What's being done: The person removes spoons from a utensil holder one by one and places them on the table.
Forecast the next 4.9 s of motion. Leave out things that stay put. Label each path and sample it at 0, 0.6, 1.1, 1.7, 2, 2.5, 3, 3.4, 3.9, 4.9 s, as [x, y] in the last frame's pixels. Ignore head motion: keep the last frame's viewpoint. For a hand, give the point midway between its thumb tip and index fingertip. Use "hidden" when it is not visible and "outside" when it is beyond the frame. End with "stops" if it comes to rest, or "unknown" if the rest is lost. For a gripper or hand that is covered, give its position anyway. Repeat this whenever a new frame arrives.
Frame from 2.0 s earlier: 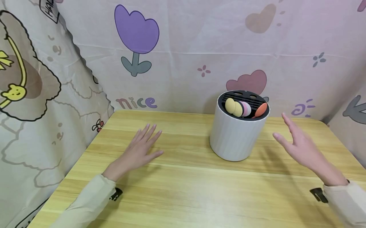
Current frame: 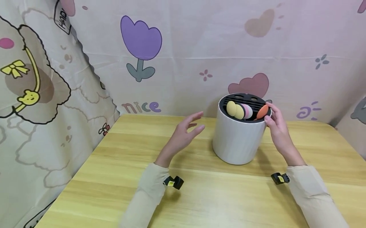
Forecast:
yellow spoon: [231, 108] [231, 108] [232, 108] [233, 109] [233, 108] [235, 108] [233, 94] [235, 84] [234, 78] [203, 117]
left hand: [201, 119] [219, 103] [230, 106] [228, 108] [229, 107] [231, 105] [228, 87] [229, 71] [228, 60] [199, 104]

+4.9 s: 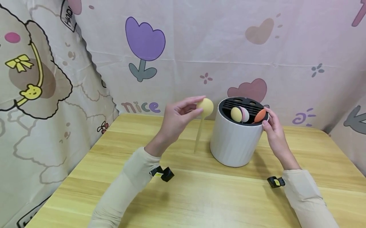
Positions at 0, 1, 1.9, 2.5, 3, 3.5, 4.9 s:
yellow spoon: [203, 118] [188, 151] [171, 152] [166, 152] [183, 149] [194, 149] [192, 158]
left hand: [200, 105] [185, 139] [169, 137] [164, 136] [181, 133] [192, 133] [192, 144]

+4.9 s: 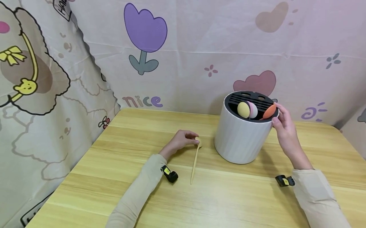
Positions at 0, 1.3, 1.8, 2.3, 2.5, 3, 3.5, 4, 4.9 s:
left hand: [196, 140] [195, 140] [192, 136] [195, 125] [201, 123] [217, 114] [234, 104] [241, 108] [242, 108]

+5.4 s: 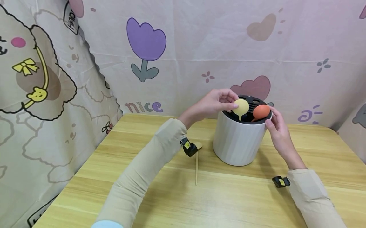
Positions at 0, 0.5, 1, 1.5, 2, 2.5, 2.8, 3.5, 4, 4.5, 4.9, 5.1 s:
yellow spoon: [241, 108] [241, 97] [241, 82] [228, 91] [208, 111] [198, 134] [186, 140] [182, 151] [184, 154] stops
left hand: [236, 105] [236, 87] [235, 64] [226, 73] [207, 96] [197, 117] [186, 122] [180, 134] [184, 139] [183, 142] stops

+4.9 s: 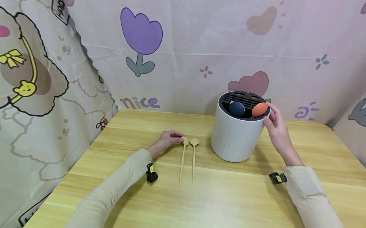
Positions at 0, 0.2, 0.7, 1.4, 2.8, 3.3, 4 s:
left hand: [180, 139] [180, 139] [179, 138] [173, 131] [188, 120] [207, 106] [232, 100]

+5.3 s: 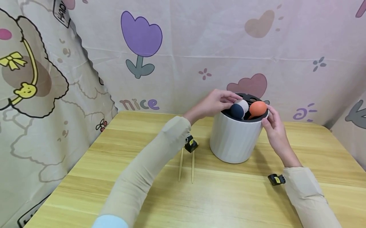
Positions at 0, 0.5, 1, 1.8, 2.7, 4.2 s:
white spoon: [243, 105] [245, 103] [239, 97] [235, 87] [217, 75] [190, 147]
left hand: [234, 102] [239, 101] [236, 94] [231, 78] [209, 61] [185, 130]

